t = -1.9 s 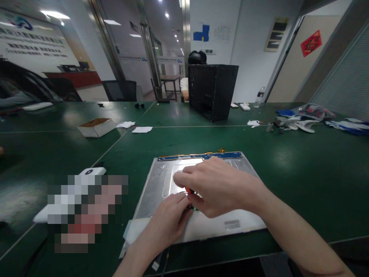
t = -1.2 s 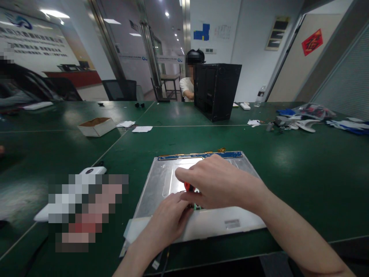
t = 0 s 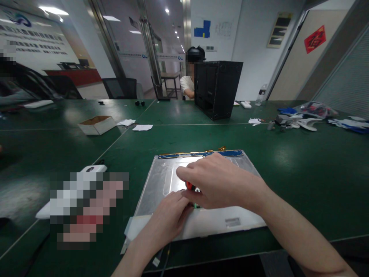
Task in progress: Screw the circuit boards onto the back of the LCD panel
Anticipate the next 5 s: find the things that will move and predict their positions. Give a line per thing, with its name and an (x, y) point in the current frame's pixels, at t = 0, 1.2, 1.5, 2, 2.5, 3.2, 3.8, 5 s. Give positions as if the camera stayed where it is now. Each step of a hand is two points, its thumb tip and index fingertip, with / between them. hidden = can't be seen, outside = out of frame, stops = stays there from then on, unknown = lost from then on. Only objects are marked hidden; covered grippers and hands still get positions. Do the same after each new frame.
orange-handled screwdriver: (190, 185) (191, 185) (191, 187) (192, 184) (196, 179) (223, 145) (227, 148) (228, 147)
left hand: (188, 206)/(195, 206) (188, 206)/(195, 206) (188, 207)/(195, 206) (189, 207)/(195, 206) (189, 209)/(194, 208) (183, 183)/(186, 182) (193, 168)/(191, 172) (222, 180)/(226, 182)
right hand: (187, 191)/(187, 184) (189, 189)/(187, 183) (191, 191)/(188, 186) (188, 189)/(188, 183) (191, 184)/(194, 179) (229, 148)/(225, 146) (233, 152)/(229, 151) (236, 151)/(232, 149)

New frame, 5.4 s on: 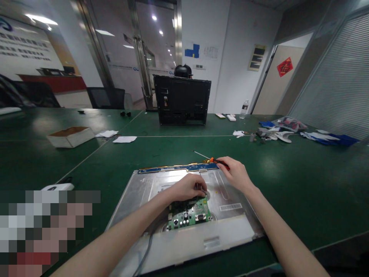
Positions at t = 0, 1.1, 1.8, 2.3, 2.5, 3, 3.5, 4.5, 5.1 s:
orange-handled screwdriver: (212, 159) (212, 151) (212, 171) (210, 171) stops
right hand: (218, 164)/(215, 162) (216, 146)/(218, 139) (212, 168)/(211, 153) (210, 170)/(207, 154) (209, 169)/(207, 155) (209, 171)/(206, 155) (209, 171)/(206, 156) (207, 173)/(206, 157) (207, 174)/(205, 158)

